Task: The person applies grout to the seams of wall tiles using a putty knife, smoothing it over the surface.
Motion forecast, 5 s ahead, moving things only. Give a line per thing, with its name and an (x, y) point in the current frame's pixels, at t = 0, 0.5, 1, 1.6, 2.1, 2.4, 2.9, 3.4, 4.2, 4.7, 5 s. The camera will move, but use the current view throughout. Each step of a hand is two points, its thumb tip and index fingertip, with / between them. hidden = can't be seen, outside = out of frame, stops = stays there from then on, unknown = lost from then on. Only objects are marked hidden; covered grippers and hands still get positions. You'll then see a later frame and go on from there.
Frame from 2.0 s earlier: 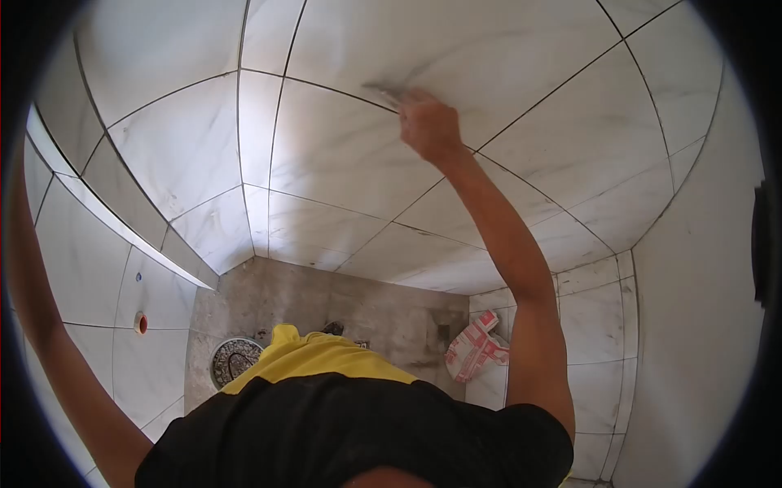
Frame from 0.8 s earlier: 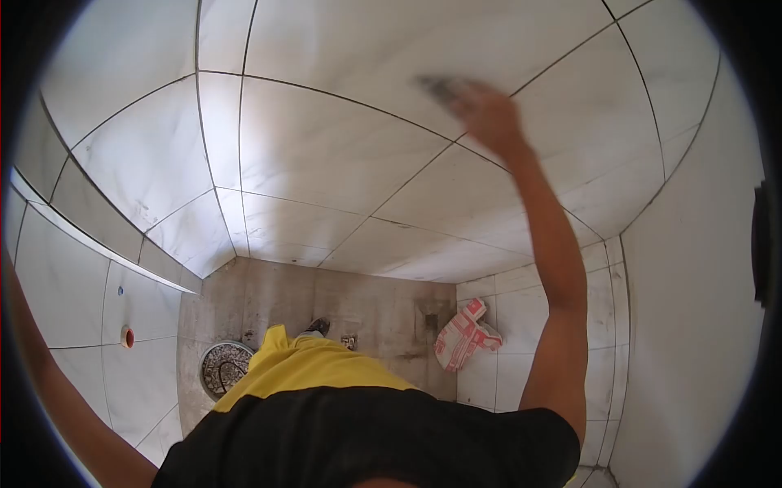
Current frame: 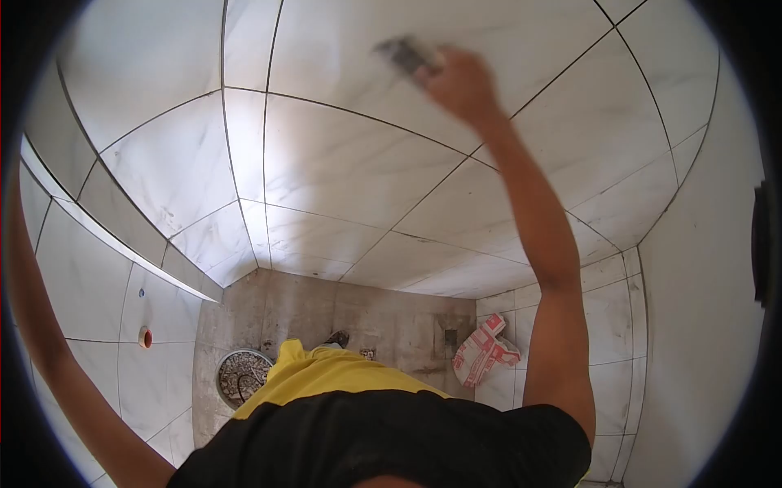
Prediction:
wide metal putty knife: (411, 57) (512, 141) (523, 146) (424, 116) (464, 122) (444, 100) (488, 75) (536, 6) (463, 151) (513, 118) (579, 53)
right hand: (429, 70)/(433, 61) (507, 149)/(512, 140) (505, 151)/(534, 143) (392, 124)/(415, 113) (445, 135)/(479, 127) (449, 123)/(480, 113) (467, 89)/(496, 90) (521, 40)/(547, 42) (419, 151)/(451, 145) (488, 128)/(515, 119) (549, 67)/(571, 61)

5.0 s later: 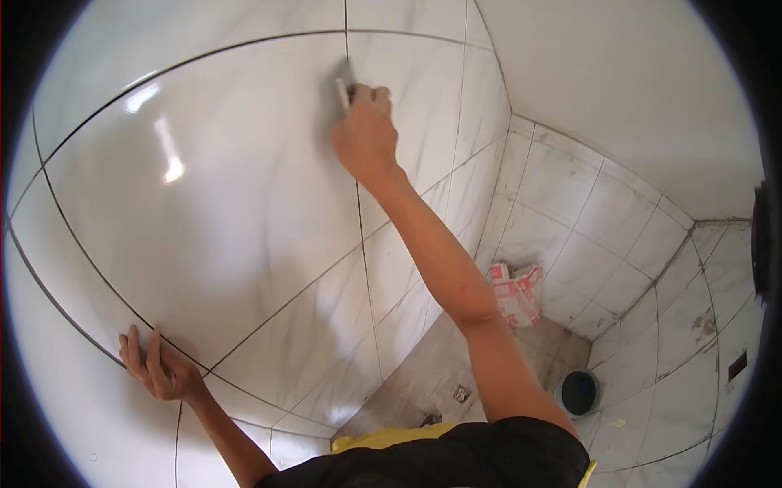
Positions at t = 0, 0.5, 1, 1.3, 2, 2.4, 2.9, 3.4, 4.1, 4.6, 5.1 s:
wide metal putty knife: (347, 89) (358, 56) (408, 44) (388, 18) (409, 177) (397, 184) (395, 186) (396, 188) (391, 193) (405, 260) (353, 228)
left hand: (147, 347)/(152, 333) (146, 350)/(151, 336) (148, 350)/(152, 336) (148, 354)/(153, 338) (229, 336)/(224, 322) (400, 209)/(404, 207) (392, 203)/(400, 204) (390, 206)/(399, 207) (379, 205)/(390, 210) (424, 281)/(391, 263) (362, 211)/(351, 230)
right hand: (341, 130)/(349, 101) (366, 86)/(367, 60) (414, 62)/(412, 47) (387, 20)/(400, 26) (407, 187)/(426, 195) (390, 180)/(401, 181) (393, 181)/(403, 184) (388, 182)/(399, 183) (381, 183)/(394, 189) (406, 250)/(401, 257) (359, 212)/(354, 228)

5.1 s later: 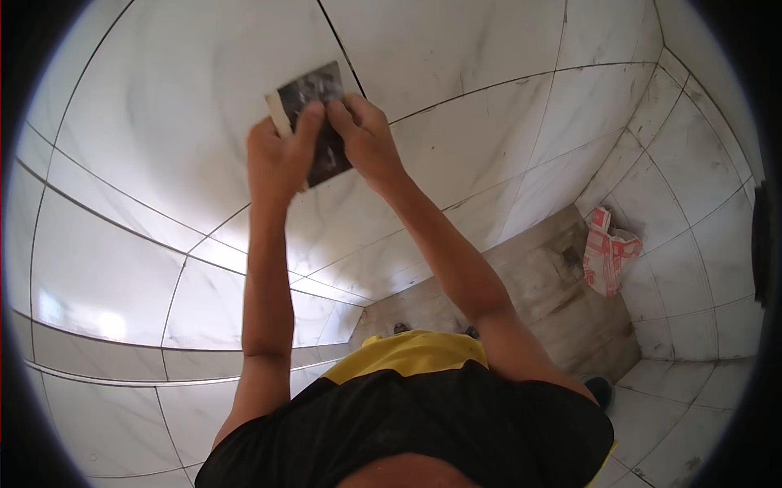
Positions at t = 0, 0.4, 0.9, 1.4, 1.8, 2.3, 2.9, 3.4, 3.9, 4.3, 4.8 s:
wide metal putty knife: (314, 124) (320, 117) (316, 123) (329, 133) (327, 124) (320, 114) (321, 109) (329, 118) (326, 115) (328, 113) (453, 208)
left hand: (313, 108)/(311, 126) (324, 95)/(308, 115) (321, 80)/(309, 89) (337, 102)/(323, 107) (328, 78)/(314, 103) (317, 71)/(308, 94) (321, 63)/(309, 94) (329, 76)/(318, 99) (321, 73)/(309, 100) (321, 80)/(313, 105) (330, 479)/(376, 458)
right hand: (332, 103)/(330, 122) (348, 91)/(328, 113) (346, 94)/(332, 111) (359, 103)/(342, 118) (359, 88)/(339, 108) (350, 78)/(330, 105) (355, 78)/(336, 94) (358, 89)/(340, 112) (355, 79)/(336, 94) (356, 87)/(341, 102) (462, 183)/(449, 200)

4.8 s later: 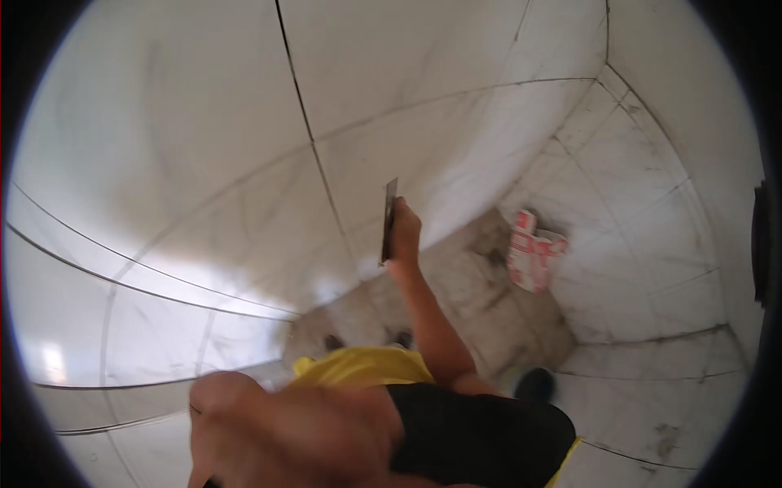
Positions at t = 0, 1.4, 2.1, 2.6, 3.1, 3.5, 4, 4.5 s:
wide metal putty knife: (389, 222) (447, 249) (440, 257) (416, 197) (364, 177) (344, 105) (346, 100) (341, 96)
right hand: (399, 197)/(384, 214) (474, 241)/(431, 250) (438, 250)/(414, 251) (415, 175)/(390, 168) (377, 154)/(358, 150) (322, 94)/(340, 101) (327, 77)/(347, 84) (320, 76)/(341, 80)

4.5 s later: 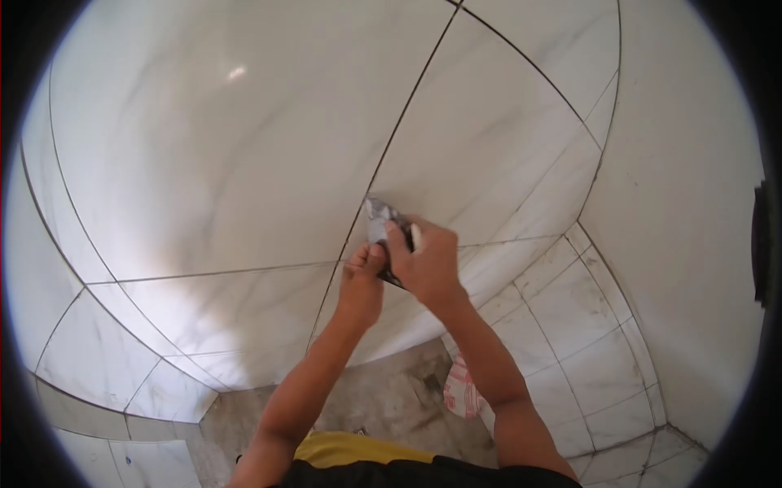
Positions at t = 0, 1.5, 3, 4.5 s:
wide metal putty knife: (390, 240) (371, 266) (364, 302) (333, 237)
left hand: (381, 250)/(389, 253) (361, 266)/(371, 272) (346, 299)/(343, 297) (362, 220)/(343, 229)
right hand: (390, 224)/(400, 231) (374, 240)/(379, 241) (381, 285)/(388, 287) (339, 230)/(326, 243)

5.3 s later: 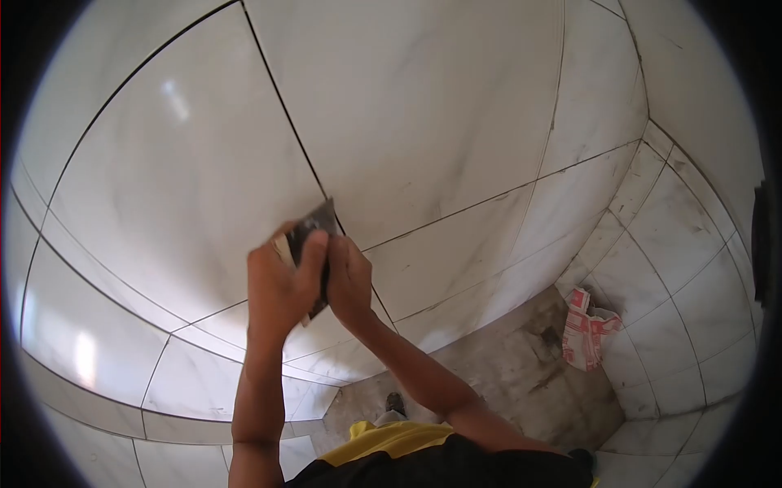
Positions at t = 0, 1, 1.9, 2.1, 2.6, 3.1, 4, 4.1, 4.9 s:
wide metal putty knife: (308, 254) (309, 252) (309, 240) (323, 225) (309, 222) (315, 234) (310, 225) (309, 220) (323, 231)
left hand: (316, 234)/(312, 232) (310, 233)/(305, 229) (305, 231)/(305, 215) (316, 228)/(312, 207) (315, 226)/(314, 205) (313, 238)/(310, 212) (308, 230)/(305, 202) (306, 224)/(304, 199) (315, 233)/(313, 205)
right hand: (339, 238)/(323, 251) (333, 239)/(317, 254) (328, 229)/(314, 245) (320, 227)/(316, 248) (324, 228)/(319, 240) (335, 234)/(319, 252) (329, 225)/(317, 245) (326, 220)/(312, 241) (321, 229)/(318, 245)

